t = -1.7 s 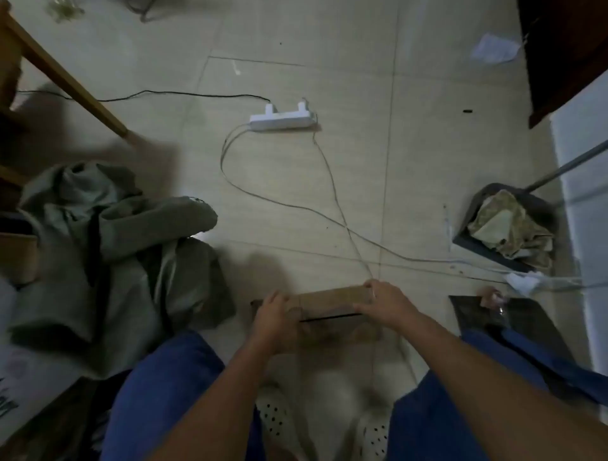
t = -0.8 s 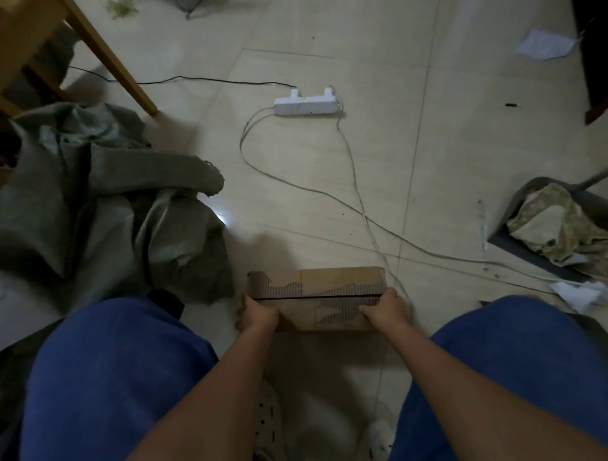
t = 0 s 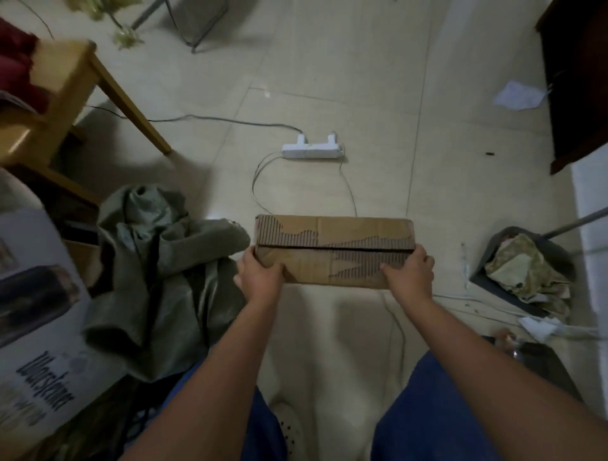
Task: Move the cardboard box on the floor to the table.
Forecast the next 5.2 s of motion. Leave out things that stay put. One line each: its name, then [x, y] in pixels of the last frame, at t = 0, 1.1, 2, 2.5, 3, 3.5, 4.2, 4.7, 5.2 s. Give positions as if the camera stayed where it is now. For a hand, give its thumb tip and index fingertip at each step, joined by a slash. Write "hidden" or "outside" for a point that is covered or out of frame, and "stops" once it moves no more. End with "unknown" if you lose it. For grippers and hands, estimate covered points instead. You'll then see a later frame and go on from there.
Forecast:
long cardboard box with torn flaps: [334, 250] outside outside outside outside outside outside outside outside
left hand: [276, 263]/[256, 245] outside outside outside outside outside outside outside outside
right hand: [381, 264]/[411, 250] outside outside outside outside outside outside outside outside

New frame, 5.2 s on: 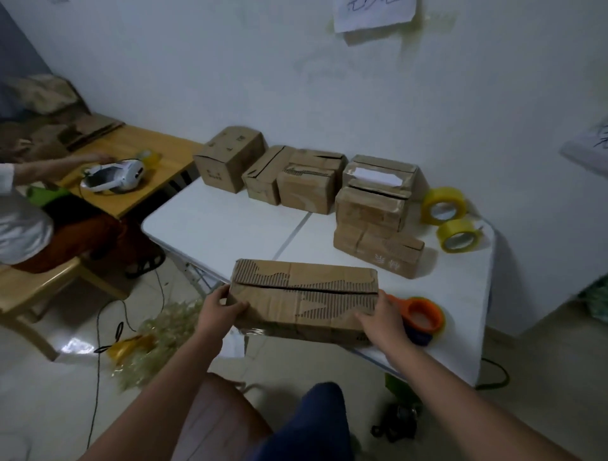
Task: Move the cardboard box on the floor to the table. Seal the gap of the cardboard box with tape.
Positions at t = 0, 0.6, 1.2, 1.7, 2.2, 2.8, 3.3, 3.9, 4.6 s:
long cardboard box with torn flaps: [303, 298] [303, 262] [305, 246] stops
orange and blue tape dispenser: [416, 318] [416, 318] [416, 318] [416, 318] [406, 305] [325, 205] [295, 223] [298, 223] [300, 219]
left hand: [245, 305]/[235, 287] [256, 260]/[252, 249] [267, 237]/[264, 226] [287, 240]/[295, 232] [287, 244]/[295, 233] [285, 236]/[295, 232] [275, 204]/[282, 215] [274, 207]/[280, 213] [270, 209]/[275, 212]
right hand: [355, 314]/[366, 296] [342, 276]/[357, 264] [337, 264]/[358, 260] [360, 277]/[372, 269] [384, 299]/[386, 299] [323, 196]/[329, 206] [293, 206]/[297, 218] [295, 205]/[300, 216] [294, 200]/[302, 212]

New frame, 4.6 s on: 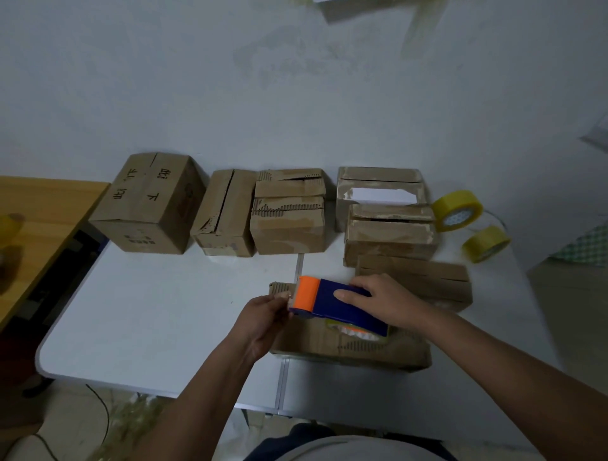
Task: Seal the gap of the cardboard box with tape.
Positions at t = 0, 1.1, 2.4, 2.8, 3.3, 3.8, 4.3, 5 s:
long cardboard box with torn flaps: [348, 332] [348, 332] [343, 326] [341, 325] [342, 326] [320, 324] [324, 324] [278, 314]
orange and blue tape dispenser: [340, 306] [354, 310] [349, 316] [347, 315] [348, 316] [323, 314] [369, 320] [322, 316]
left hand: [282, 299]/[293, 301] [238, 307]/[242, 310] [270, 328]/[267, 329] [276, 323]/[279, 313] [302, 360]/[302, 289] [269, 348]/[279, 282] [270, 351]/[279, 283] [261, 302]/[247, 271]
right hand: [336, 289]/[342, 296] [337, 295]/[357, 299] [332, 298]/[354, 299] [331, 299]/[352, 297] [327, 300]/[351, 299] [301, 299]/[329, 299] [346, 303]/[377, 310] [300, 296]/[327, 295]

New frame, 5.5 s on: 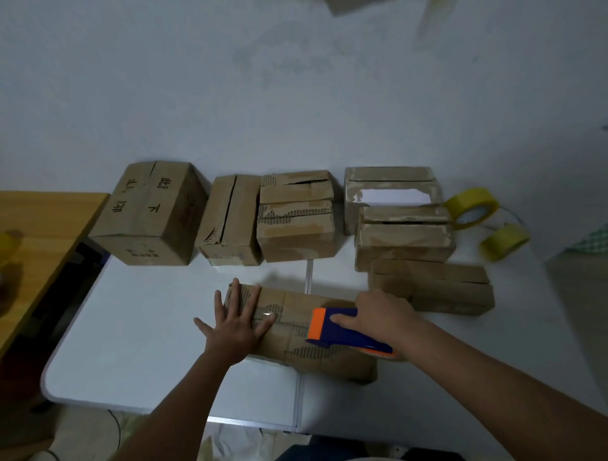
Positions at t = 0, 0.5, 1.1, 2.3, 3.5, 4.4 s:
long cardboard box with torn flaps: [296, 331] [297, 329] [263, 318] [259, 317] [268, 312] [266, 314]
orange and blue tape dispenser: [349, 332] [386, 338] [344, 333] [371, 345] [402, 361] [402, 340]
left hand: [272, 318]/[255, 283] [295, 322]/[280, 295] [276, 326]/[264, 290] [301, 335]/[291, 310] [343, 326]/[313, 300] [337, 342]/[312, 310]
right hand: [329, 314]/[360, 319] [366, 319]/[393, 327] [331, 314]/[356, 325] [360, 328]/[383, 342] [392, 350]/[393, 336] [401, 325]/[406, 323]

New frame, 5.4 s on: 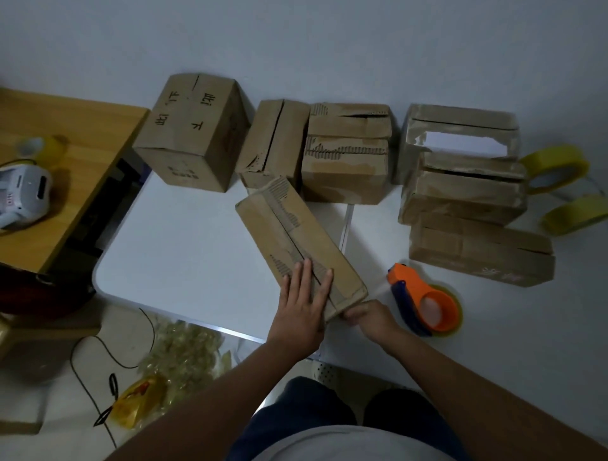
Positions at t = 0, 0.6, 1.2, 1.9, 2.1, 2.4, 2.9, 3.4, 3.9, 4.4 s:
long cardboard box with torn flaps: [299, 248] [333, 268] [343, 276] [355, 287] stops
orange and blue tape dispenser: [424, 301] [418, 300] [425, 292] [435, 318] [430, 319] [423, 322] [410, 314] [427, 311] [435, 324] [431, 317]
left hand: [328, 325]/[325, 270] [327, 343]/[327, 282] [335, 330]/[321, 288] [358, 285]/[372, 296] [367, 295]/[370, 300] [364, 303]/[374, 306] [342, 296]/[352, 304] [294, 317]/[299, 324] [275, 330]/[277, 337] [276, 334]/[280, 339]
right hand: [349, 320]/[342, 322] [418, 304]/[424, 305] [437, 308]/[430, 301] [438, 296]/[440, 307] [433, 298]/[436, 307] [426, 301]/[426, 308] [402, 290]/[410, 300] [411, 290]/[420, 294] [418, 303]/[432, 307] [412, 298]/[429, 302]

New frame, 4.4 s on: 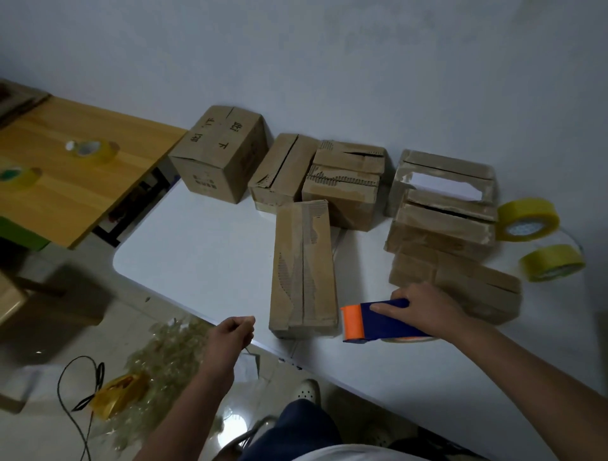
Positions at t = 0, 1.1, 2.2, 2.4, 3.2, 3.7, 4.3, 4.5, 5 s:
long cardboard box with torn flaps: [304, 268] [304, 268] [279, 248] [279, 253] [288, 255] [290, 255] [282, 253] [279, 251] [275, 250]
orange and blue tape dispenser: [386, 321] [342, 329] [339, 328] [338, 329] [346, 331] [376, 326] [356, 317] [388, 308] [378, 319]
left hand: [253, 321]/[255, 326] [247, 303]/[233, 307] [270, 325]/[279, 298] [272, 332]/[281, 303] [295, 309]/[299, 283] [299, 308]/[298, 282] [310, 307]/[312, 303] stops
right hand: [372, 301]/[390, 312] [333, 312]/[355, 320] [334, 312]/[354, 320] [332, 311]/[354, 323] [343, 314]/[361, 320] [365, 308]/[383, 308] [353, 303]/[357, 300] [382, 294]/[387, 289] [337, 319]/[331, 316]

